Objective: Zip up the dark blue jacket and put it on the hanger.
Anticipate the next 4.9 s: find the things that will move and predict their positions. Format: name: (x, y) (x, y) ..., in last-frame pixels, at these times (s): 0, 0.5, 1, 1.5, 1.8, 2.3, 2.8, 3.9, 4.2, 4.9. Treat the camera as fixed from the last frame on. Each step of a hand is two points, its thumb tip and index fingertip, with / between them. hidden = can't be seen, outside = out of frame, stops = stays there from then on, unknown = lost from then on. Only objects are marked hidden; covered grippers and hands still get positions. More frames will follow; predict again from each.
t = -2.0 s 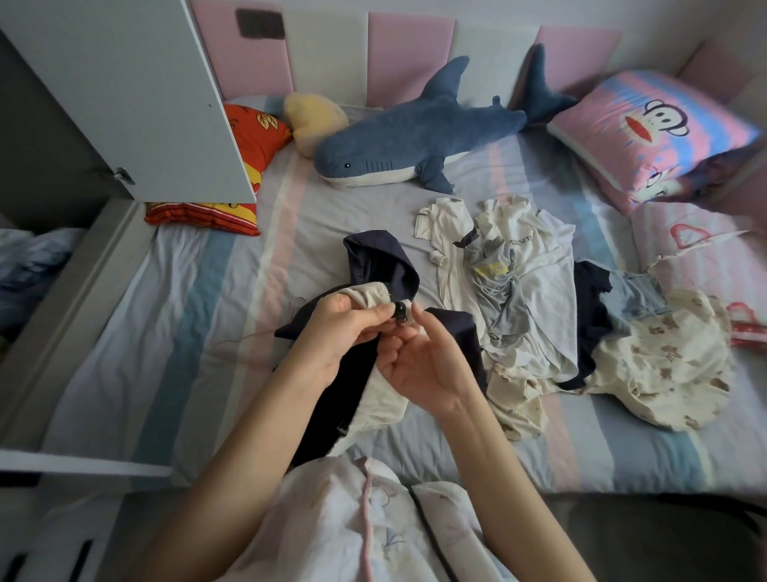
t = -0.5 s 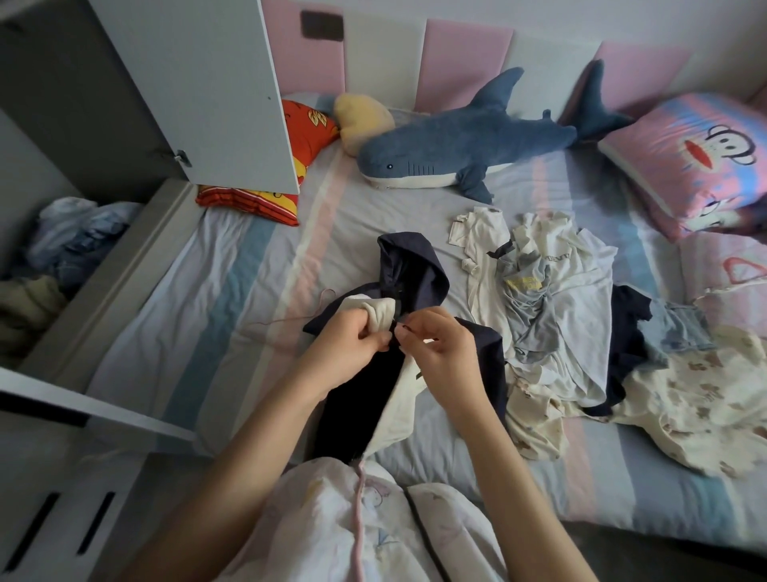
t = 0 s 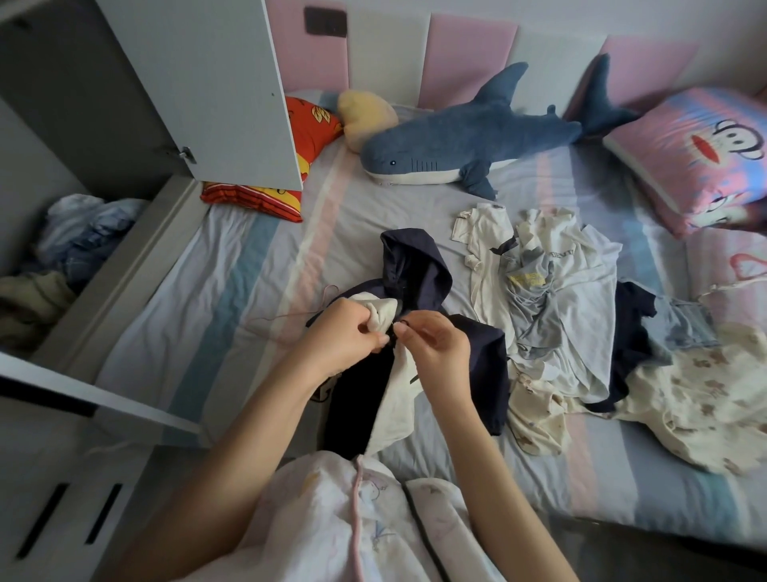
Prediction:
navy and cream hooded jacket: (389, 366) (387, 357) (391, 354) (384, 358) (384, 356) (374, 354) (369, 368) (371, 364) (375, 354) (477, 33)
left hand: (382, 336)/(368, 343) (376, 309)/(379, 332) (376, 309)/(369, 337) (374, 316)/(387, 329) (365, 309)/(382, 324) (359, 291)/(369, 301) (361, 325)/(356, 353) (374, 318)/(368, 343) (389, 243)/(377, 270) outside
right hand: (398, 328)/(399, 327) (385, 318)/(396, 335) (391, 309)/(392, 323) (389, 312)/(393, 326) (394, 301)/(390, 317) (390, 299)/(386, 310) (382, 326)/(375, 332) (374, 324)/(380, 330) (394, 258)/(401, 271) outside

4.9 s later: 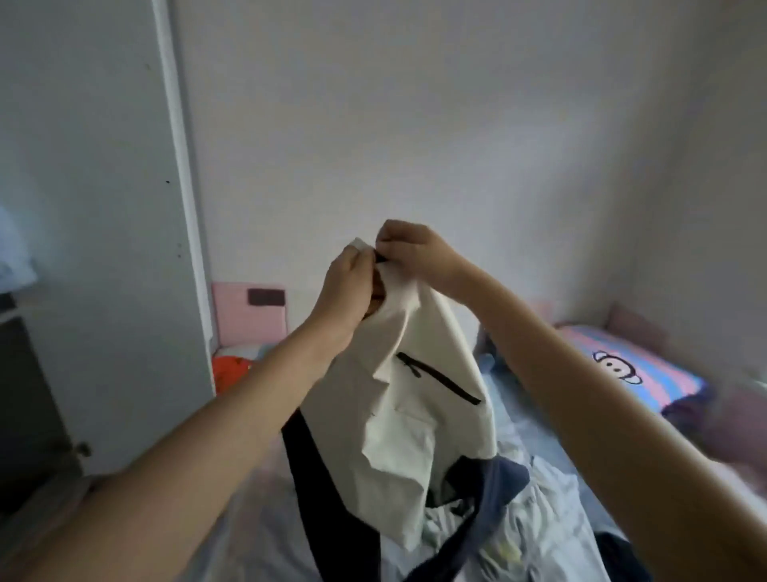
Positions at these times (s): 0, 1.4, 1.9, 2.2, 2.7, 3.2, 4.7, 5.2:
navy and cream hooded jacket: (395, 426) outside outside outside outside outside outside outside
left hand: (365, 246)/(381, 262) outside outside outside outside outside outside outside
right hand: (382, 247)/(384, 252) outside outside outside outside outside outside outside

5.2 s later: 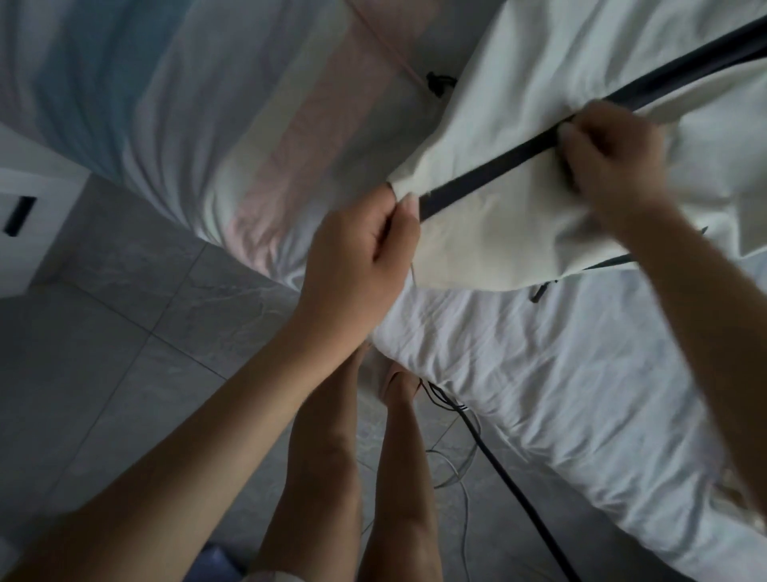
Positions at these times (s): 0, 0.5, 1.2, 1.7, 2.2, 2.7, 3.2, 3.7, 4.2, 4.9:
navy and cream hooded jacket: (575, 126) (693, 63) outside outside outside outside outside outside outside outside
pink wire hanger: (401, 42) (401, 42) (401, 42) (401, 42) (401, 42) (401, 42) outside outside hidden hidden
left hand: (405, 195)/(393, 246) (365, 213)/(354, 220) (613, 280)/(590, 262) (553, 407)/(518, 404) (685, 371)/(670, 380) (620, 417)/(589, 437) (424, 85)/(420, 38) outside outside outside
right hand: (556, 133)/(554, 154) (648, 110)/(640, 119) (674, 248)/(662, 265) outside (757, 353)/(742, 372) (693, 334)/(720, 354) (548, 294)/(568, 233) (585, 286)/(577, 279) outside outside

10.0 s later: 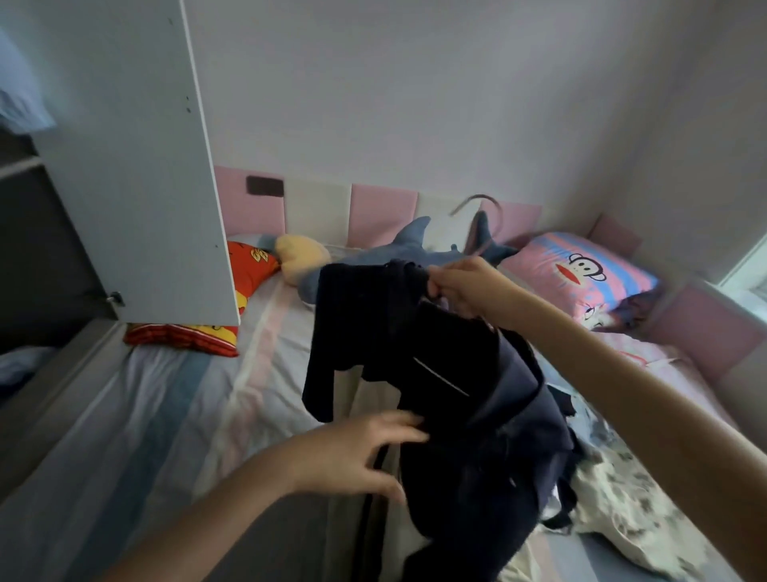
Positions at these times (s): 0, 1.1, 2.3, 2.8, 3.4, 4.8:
navy and cream hooded jacket: (449, 414) (410, 397) (429, 395) (440, 410) (429, 411) (417, 446)
pink wire hanger: (455, 324) (511, 325) (469, 295) (473, 324) (471, 304) (463, 306)
left hand: (413, 482)/(437, 437) (261, 274)/(268, 260) (511, 384)/(475, 399) (403, 372)/(403, 363) (381, 283)/(375, 264) (465, 422)/(494, 404)
right hand: (433, 265)/(440, 291) (511, 283)/(523, 314) (457, 245)/(452, 260) (448, 259)/(454, 279) (446, 256)/(453, 279) (446, 259)/(446, 256)

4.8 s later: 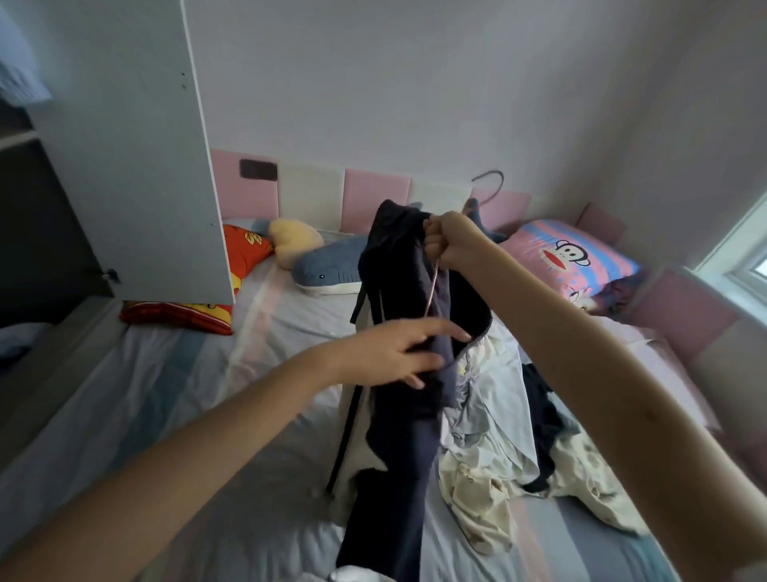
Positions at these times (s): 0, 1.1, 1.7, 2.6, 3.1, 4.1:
navy and cream hooded jacket: (401, 390) (339, 299) (206, 227) (144, 108) (82, 86) (63, 75)
pink wire hanger: (446, 270) (360, 157) (231, 89) (119, 19) outside outside
left hand: (442, 361)/(468, 346) (215, 225)/(215, 226) (156, 60)/(116, 73) outside outside outside
right hand: (431, 227)/(430, 222) (313, 138)/(331, 145) (177, 34)/(193, 51) outside outside outside

